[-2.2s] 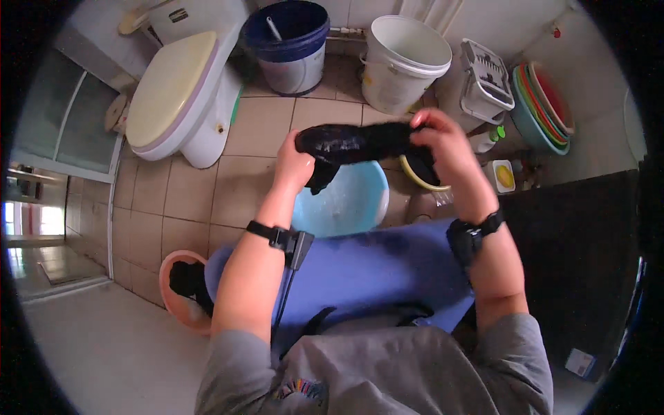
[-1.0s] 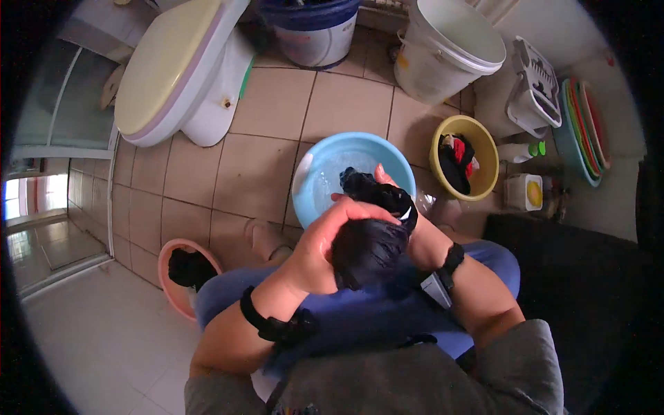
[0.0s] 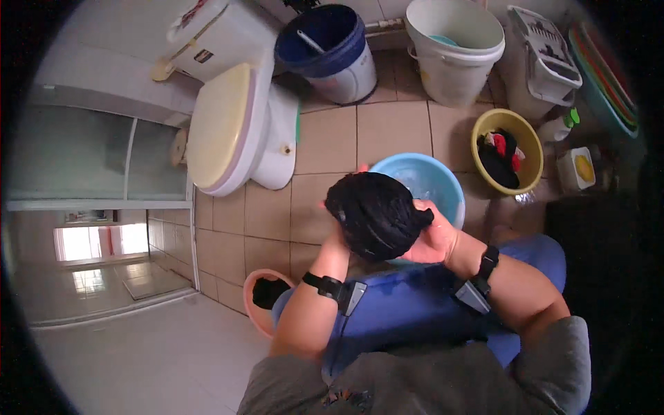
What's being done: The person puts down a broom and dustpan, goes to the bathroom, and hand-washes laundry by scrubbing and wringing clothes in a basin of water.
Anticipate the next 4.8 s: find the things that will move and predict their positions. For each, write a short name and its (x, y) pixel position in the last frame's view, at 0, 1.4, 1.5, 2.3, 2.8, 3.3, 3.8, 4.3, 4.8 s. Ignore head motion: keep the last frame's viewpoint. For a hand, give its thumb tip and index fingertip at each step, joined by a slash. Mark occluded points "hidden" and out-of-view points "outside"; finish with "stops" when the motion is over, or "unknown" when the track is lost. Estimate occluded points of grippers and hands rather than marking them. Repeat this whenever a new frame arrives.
small black garment: (376, 215) (399, 176) (396, 166) (420, 189) (431, 194) (447, 182) (278, 204) (269, 317) (285, 317)
left hand: (344, 183)/(377, 174) (404, 159)/(384, 147) (387, 152)/(367, 145) (394, 157)/(402, 157) (432, 155)/(439, 154) (442, 159)/(443, 161) (242, 215)/(252, 207) (264, 315)/(264, 320) (285, 297)/(281, 300)
right hand: (417, 195)/(376, 204) (399, 207)/(408, 170) (400, 198)/(409, 153) (389, 218)/(371, 217) (405, 235)/(388, 236) (425, 233)/(412, 232) (422, 186)/(388, 182) (483, 162)/(473, 138) (485, 201)/(478, 184)

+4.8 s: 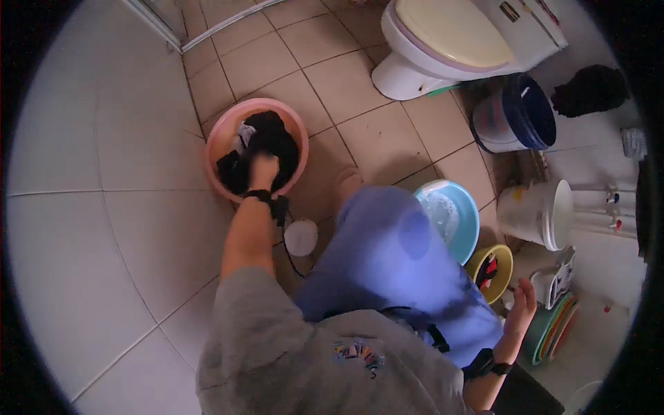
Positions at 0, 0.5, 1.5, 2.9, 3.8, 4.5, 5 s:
black garment with white lining: (270, 143) (238, 112) (557, 270) (430, 233) (440, 228) (435, 230) (421, 239)
left hand: (273, 156)/(261, 152) (201, 72)/(201, 63) unknown
right hand: (518, 289)/(520, 280) (542, 293)/(543, 283) (506, 276)/(510, 257) (430, 227)/(442, 220) (452, 222)/(456, 220) (425, 231)/(439, 224) (428, 239)/(423, 238)

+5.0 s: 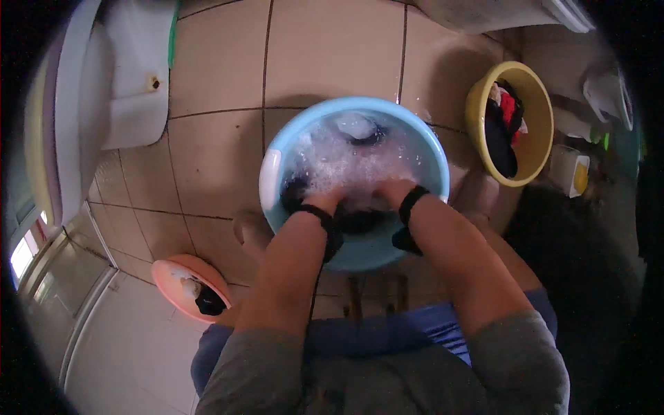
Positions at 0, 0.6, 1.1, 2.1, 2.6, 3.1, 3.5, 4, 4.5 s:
black garment with white lining: (353, 202) (336, 206) (345, 191) (333, 196) (347, 203) (333, 201) (345, 210) (347, 209) (337, 208)
left hand: (353, 157)/(343, 149) (313, 189)/(292, 177) (344, 199)/(335, 175) (335, 234)/(325, 215) (333, 185)/(326, 168) (306, 234)/(300, 224) (341, 183)/(336, 158) (335, 143)/(329, 136) (326, 175)/(309, 158)
right hand: (364, 185)/(362, 180) (353, 229)/(357, 209) (355, 190)/(362, 147) (354, 219)/(347, 201) (370, 169)/(372, 139) (381, 175)/(386, 158) (352, 180)/(360, 154) (341, 163)/(347, 147) (343, 200)/(342, 184)

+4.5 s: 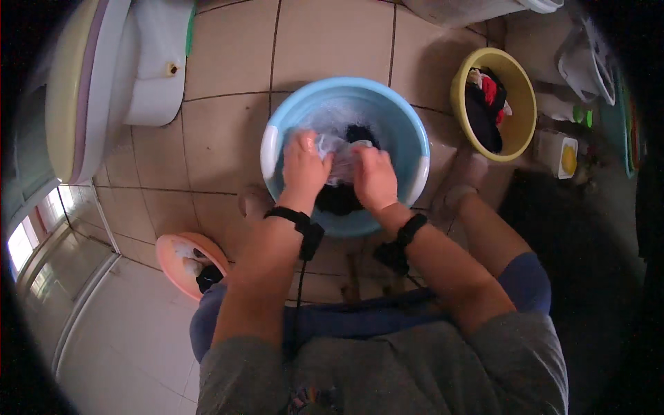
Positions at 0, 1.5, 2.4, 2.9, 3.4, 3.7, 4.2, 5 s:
black garment with white lining: (340, 176) (349, 184) (341, 178) (361, 228) (358, 228) (349, 261) (363, 211) (350, 226)
left hand: (331, 148)/(317, 133) (346, 154)/(339, 146) (277, 133)/(278, 131) (323, 201)/(309, 166) (352, 193)/(357, 150) (347, 213)/(358, 170) (294, 188)/(278, 155) (270, 136)/(263, 130)
right hand: (346, 169)/(345, 153) (353, 153)/(357, 148) (377, 141)/(387, 118) (394, 214)/(381, 166) (364, 277)/(332, 225) (367, 355)/(329, 357) (449, 228)/(450, 176) (369, 285)/(364, 238)

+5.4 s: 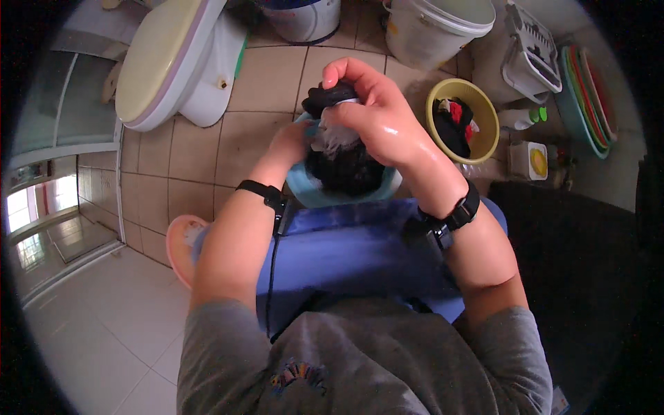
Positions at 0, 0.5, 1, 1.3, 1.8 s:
black garment with white lining: (340, 140) (352, 129) (334, 157) (332, 146) (282, 162)
left hand: (312, 135)/(313, 124) (341, 149)/(343, 139) (310, 130)/(306, 124) (306, 102)/(296, 100) (108, 166)/(124, 87)
right hand: (328, 112)/(323, 83) (354, 102)/(351, 59) (368, 154)/(368, 126) (358, 122)/(360, 117) outside

